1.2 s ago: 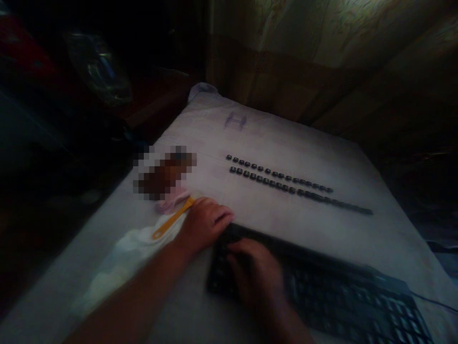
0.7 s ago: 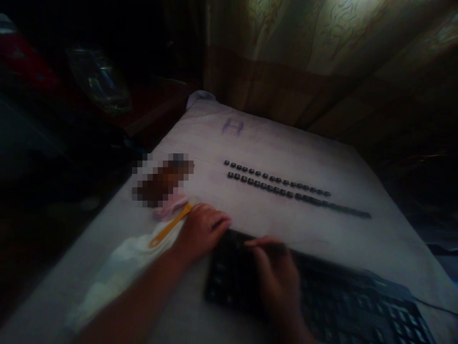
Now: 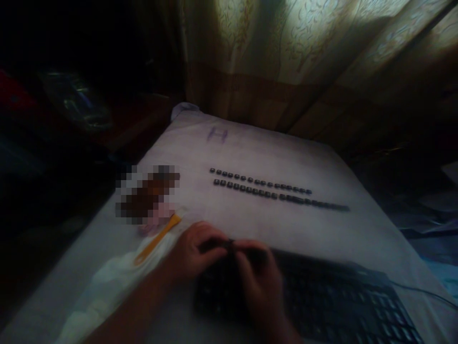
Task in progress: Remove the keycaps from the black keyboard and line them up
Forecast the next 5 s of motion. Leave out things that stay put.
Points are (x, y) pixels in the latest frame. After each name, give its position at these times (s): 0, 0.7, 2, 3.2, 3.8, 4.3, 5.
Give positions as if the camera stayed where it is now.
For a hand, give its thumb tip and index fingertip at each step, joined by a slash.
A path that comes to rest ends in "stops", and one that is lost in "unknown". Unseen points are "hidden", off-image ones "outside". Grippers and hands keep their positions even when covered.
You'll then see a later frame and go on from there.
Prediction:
wide black keycap: (229, 246) (227, 242) (214, 221) (203, 188) stops
left hand: (226, 250)/(226, 244) (220, 242)/(222, 237) (212, 223)/(211, 219) (204, 217)/(205, 211) (204, 216)/(206, 211) (208, 217)/(207, 212) (208, 219)/(209, 212)
right hand: (241, 252)/(240, 247) (247, 249)/(248, 248) (220, 225)/(216, 222) (209, 192)/(208, 192) (219, 195)/(216, 192) (245, 249)/(230, 248) (243, 256)/(234, 254)

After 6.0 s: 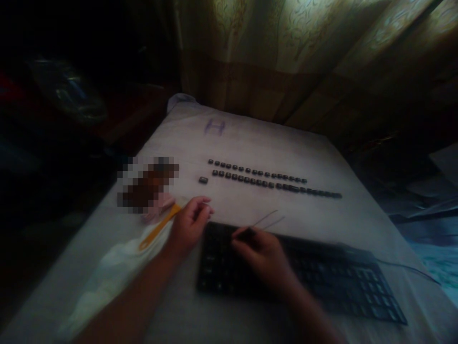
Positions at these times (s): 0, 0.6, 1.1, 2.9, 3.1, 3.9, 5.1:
wire keycap puller with black handle: (248, 232) (235, 241) (236, 243) (258, 240) (244, 245) hidden hidden
small black keycap: hidden hidden hidden (235, 231) (232, 229) (228, 228) (215, 192)
left hand: (208, 208)/(210, 201) (208, 208)/(210, 202) (210, 212)/(214, 205) (228, 236)/(228, 231) (227, 233)/(225, 228) (226, 233)/(226, 227) (205, 207)/(210, 215)
right hand: (233, 243)/(230, 241) (226, 244)/(219, 245) (223, 244)/(221, 250) (250, 234)/(241, 227) (245, 242)/(234, 233) (232, 237)/(229, 226) (219, 196)/(213, 190)

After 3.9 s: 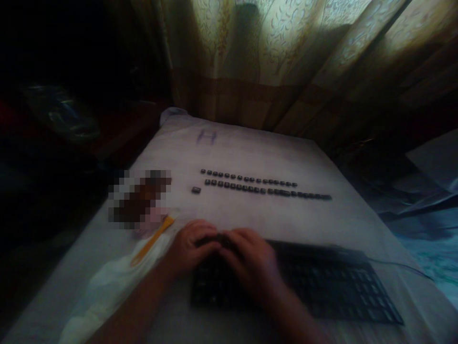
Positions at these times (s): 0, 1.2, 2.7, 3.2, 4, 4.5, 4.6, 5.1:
wire keycap puller with black handle: hidden hidden hidden hidden hidden (259, 236) (254, 237) (246, 246)
small black keycap: (220, 238) (208, 202) (204, 192) stops
left hand: (218, 243)/(219, 237) (197, 218)/(203, 225) (201, 219)/(205, 225) stops
right hand: (224, 247)/(221, 236) (212, 205)/(206, 200) (213, 200)/(210, 188) (238, 246)/(221, 247) (243, 249)/(235, 251) (244, 246)/(241, 244) (241, 248)/(239, 245) (235, 252)/(231, 253)

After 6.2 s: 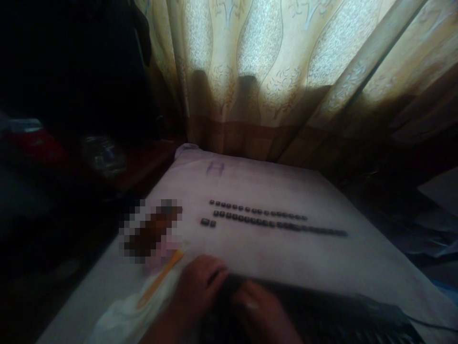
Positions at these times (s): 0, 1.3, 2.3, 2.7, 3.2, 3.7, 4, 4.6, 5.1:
wire keycap puller with black handle: (242, 302) (267, 280) (260, 290) hidden hidden hidden hidden hidden hidden
small black keycap: hidden (242, 289) (230, 273) (223, 261) (224, 261) (231, 268) (229, 266) (224, 228) (220, 226)
left hand: (224, 272)/(226, 272) (248, 307)/(242, 285) (227, 276)/(232, 266) (222, 263)/(222, 254) (222, 266)/(225, 255) (226, 272)/(229, 262) (224, 271)/(229, 262) (217, 259)/(220, 249) (218, 260)/(223, 253)
right hand: (233, 304)/(230, 309) (257, 281)/(247, 289) (260, 286)/(248, 272) (254, 286)/(244, 279) (266, 285)/(252, 275) (237, 275)/(230, 264) (234, 272)/(227, 263) (229, 232)/(226, 228) (224, 228)/(221, 224)

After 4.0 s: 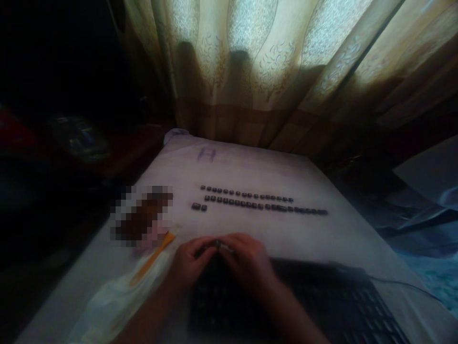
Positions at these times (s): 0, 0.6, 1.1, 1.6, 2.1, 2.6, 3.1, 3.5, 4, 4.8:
wire keycap puller with black handle: hidden hidden hidden hidden hidden hidden hidden hidden (264, 256) (250, 272)
small black keycap: (218, 244) (214, 211) (210, 209) stops
left hand: (213, 249)/(218, 241) (207, 239)/(210, 230) (207, 240)/(212, 234) (207, 240)/(212, 233) (207, 240)/(212, 233) (210, 240)/(212, 233) (210, 240)/(213, 233) stops
right hand: (222, 249)/(216, 242) (219, 214)/(216, 211) (215, 211)/(211, 208) (215, 212)/(212, 210) (238, 227)/(230, 226) (253, 265)/(237, 262) (256, 263)/(243, 262) (261, 261)/(250, 256) (255, 259)/(252, 256) (244, 276)/(235, 276)

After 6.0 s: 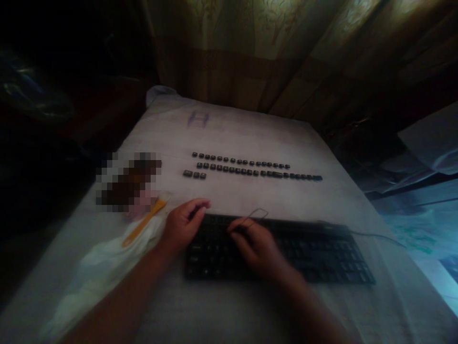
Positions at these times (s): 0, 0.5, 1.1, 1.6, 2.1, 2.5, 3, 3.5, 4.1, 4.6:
wire keycap puller with black handle: (242, 228) (230, 234) (239, 224) (235, 224) (240, 229) (240, 228) (242, 229) (253, 219) (247, 232) (237, 245)
left hand: (203, 208)/(208, 203) (205, 210)/(210, 204) (199, 229)/(199, 213) (194, 223)/(199, 211) (194, 216)/(203, 210) (195, 217)/(203, 211) (197, 218)/(204, 212) (197, 218)/(205, 212) (220, 250)/(218, 231) (216, 244)/(215, 236)
right hand: (235, 232)/(229, 231) (226, 237)/(219, 239) (237, 231)/(229, 225) (224, 233)/(224, 235) (227, 234)/(225, 239) (229, 231)/(226, 238) (230, 233)/(226, 240) (239, 222)/(235, 231) (233, 233)/(228, 239) (222, 249)/(214, 247)

